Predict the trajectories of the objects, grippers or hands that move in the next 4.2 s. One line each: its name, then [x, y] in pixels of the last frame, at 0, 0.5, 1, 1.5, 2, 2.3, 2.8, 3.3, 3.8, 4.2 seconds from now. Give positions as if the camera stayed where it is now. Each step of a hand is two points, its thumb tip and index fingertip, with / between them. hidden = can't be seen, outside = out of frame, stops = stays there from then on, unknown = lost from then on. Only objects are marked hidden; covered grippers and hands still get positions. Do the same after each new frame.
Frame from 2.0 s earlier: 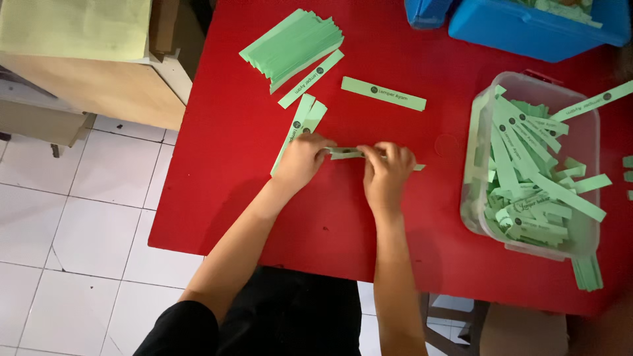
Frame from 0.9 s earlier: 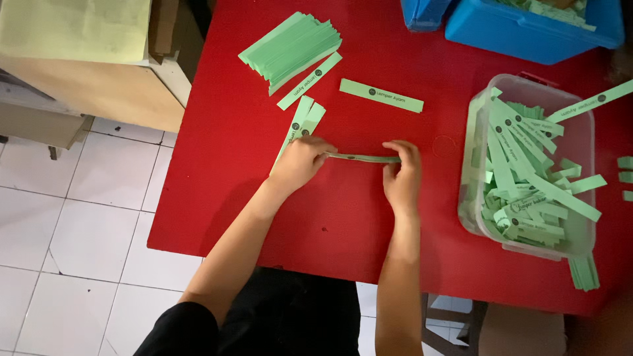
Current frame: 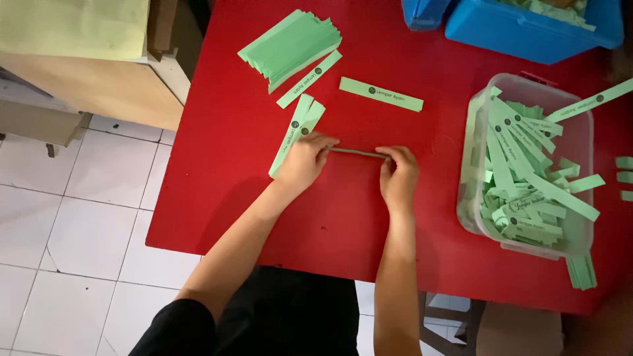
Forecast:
bundle of green paper labels: [359, 152] [354, 148] [357, 151] [359, 151] [357, 146] [355, 148] [356, 146] [388, 89] [384, 92] [382, 92]
left hand: [326, 153]/[337, 145] [312, 144]/[322, 139] [318, 147]/[331, 137] [320, 148]/[331, 142] [320, 147]/[329, 142] [317, 150]/[324, 144] [316, 147]/[324, 144] [348, 79]/[354, 68] [351, 80]/[352, 69] [356, 93]/[362, 80]
right hand: [390, 162]/[378, 149] [391, 159]/[381, 145] [391, 160]/[382, 150] [389, 163]/[384, 147] [392, 157]/[386, 147] [390, 157]/[385, 148] [391, 156]/[388, 148] [419, 104]/[423, 91] [413, 101]/[423, 86] [400, 106]/[399, 85]

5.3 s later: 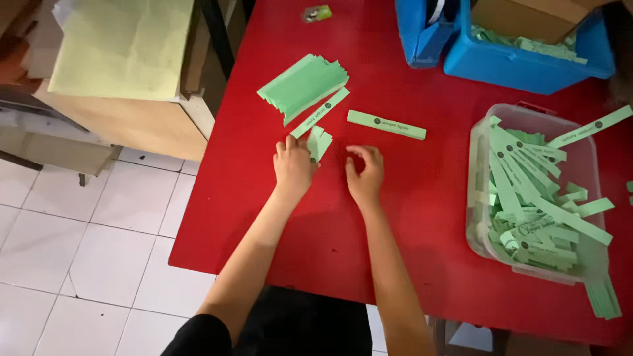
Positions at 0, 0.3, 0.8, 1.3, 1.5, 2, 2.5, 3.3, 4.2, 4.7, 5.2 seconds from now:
fanned bunch of green paper labels: [314, 148] [317, 159] [316, 163] [272, 152] [280, 157] [315, 168] [339, 179] [343, 182] [340, 175] [332, 169] [316, 154]
single green paper label: hidden hidden [317, 172] [316, 172] [322, 172] [403, 183] hidden hidden hidden hidden hidden
left hand: [318, 167]/[300, 148] [320, 171]/[314, 154] [322, 166]/[324, 160] [280, 137]/[281, 135] [285, 145]/[291, 134] [322, 157]/[328, 146] [337, 169]/[344, 161] [341, 170]/[347, 164] [344, 169]/[349, 159] [335, 166]/[343, 153] [315, 154]/[320, 138]
right hand: [351, 160]/[349, 148] [356, 163]/[354, 152] [355, 165]/[355, 150] [322, 171]/[344, 159] [335, 174]/[347, 166] [403, 183]/[412, 152] [350, 174]/[362, 158] [347, 174]/[361, 164] [346, 173]/[362, 164] [337, 177]/[350, 174] [329, 178]/[337, 156]

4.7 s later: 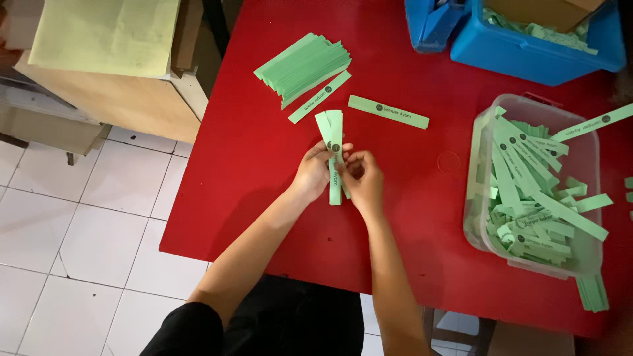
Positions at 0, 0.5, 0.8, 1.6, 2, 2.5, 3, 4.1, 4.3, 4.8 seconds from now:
fanned bunch of green paper labels: [334, 158] [317, 142] [324, 138] [330, 139] [329, 141] [342, 157] stops
left hand: [334, 153]/[343, 139] [314, 139]/[320, 122] [320, 141]/[325, 126] [327, 144]/[340, 130] [326, 143]/[342, 133] [343, 153]/[354, 150] [346, 159]/[355, 158] [350, 158]/[354, 155] stops
right hand: [336, 164]/[350, 161] [328, 165]/[337, 142] [341, 164]/[343, 147] [340, 165]/[343, 149] [335, 166]/[341, 149] [360, 152]/[358, 146] [349, 156]/[356, 153] [347, 156]/[355, 155] [349, 155]/[354, 155] [359, 154]/[363, 155]

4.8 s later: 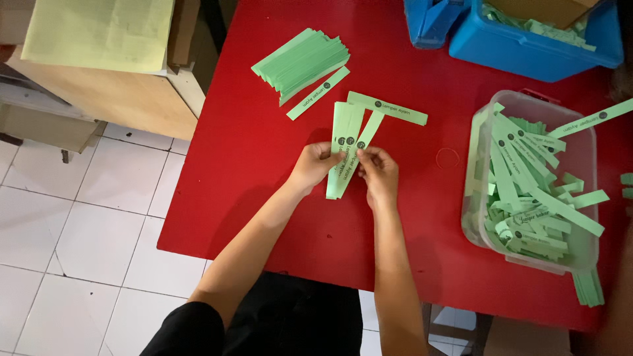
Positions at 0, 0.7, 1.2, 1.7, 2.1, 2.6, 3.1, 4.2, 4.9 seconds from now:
fanned bunch of green paper labels: [345, 151] [346, 157] [345, 154] [344, 153] [346, 154] [345, 154] [348, 155] [340, 155] [314, 150]
left hand: [351, 152]/[352, 150] [350, 153]/[353, 149] [345, 151]/[349, 149] [349, 154]/[351, 149] [347, 149]/[350, 148] [349, 155]/[352, 151] [349, 150]/[350, 153] [338, 155]/[340, 157] [317, 149]/[315, 133]
right hand: [358, 151]/[362, 152] [356, 151]/[360, 151] [355, 156]/[360, 154] [352, 154]/[357, 152] [353, 154]/[357, 154] [352, 154]/[355, 154] [356, 153]/[358, 153] [351, 154]/[355, 152] [409, 152]/[416, 143]

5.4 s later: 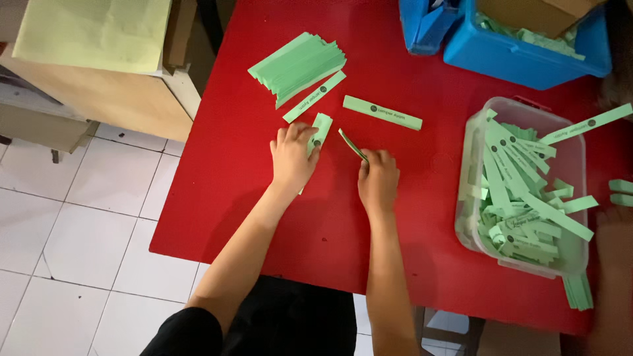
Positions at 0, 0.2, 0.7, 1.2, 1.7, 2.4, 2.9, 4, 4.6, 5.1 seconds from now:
fanned bunch of green paper labels: [314, 148] [315, 147] [332, 140] stops
bundle of green paper labels: [361, 154] [360, 155] [358, 161] [363, 157] [358, 148] [359, 149] [366, 143] [387, 112] stops
left hand: [317, 150]/[315, 133] [318, 151]/[320, 134] [332, 159]/[338, 149] [327, 155]/[331, 153] [323, 154]/[330, 150] [321, 150]/[327, 150] [325, 145]/[330, 138] [350, 100]/[354, 90] [345, 104]/[351, 102] [347, 109]/[350, 102]
right hand: [365, 163]/[363, 153] [366, 164]/[362, 155] [359, 169]/[355, 160] [387, 166]/[385, 153] [392, 166]/[389, 156] [397, 162]/[394, 153] [401, 160]/[404, 152] [425, 119]/[432, 111] [404, 124]/[403, 108] [405, 125]/[403, 111]

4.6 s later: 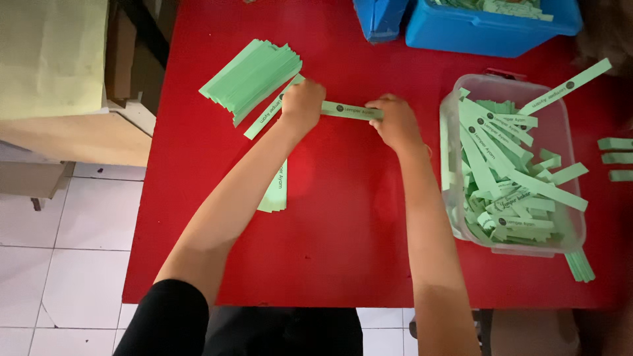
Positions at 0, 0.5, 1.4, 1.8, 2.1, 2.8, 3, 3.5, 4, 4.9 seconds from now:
fanned bunch of green paper labels: [278, 176] [278, 176] [263, 179] [255, 184] [253, 187] [274, 191] [293, 188] [296, 185] [295, 186] [283, 178]
left hand: [307, 109]/[313, 106] [311, 114]/[313, 106] [273, 175]/[263, 162] [271, 187]/[261, 170] [269, 188]/[263, 172] [295, 174]/[299, 168] [315, 175]/[318, 168] [318, 183]/[316, 167] [310, 179]/[313, 165] [310, 174]/[308, 160]
right hand: [371, 121]/[366, 105] [371, 123]/[367, 108] [295, 164]/[294, 136] [272, 156]/[279, 123] [277, 156]/[283, 137] [299, 158]/[325, 121] [312, 159]/[340, 125] [306, 171]/[315, 165] [308, 169]/[317, 161] [321, 163]/[327, 156]

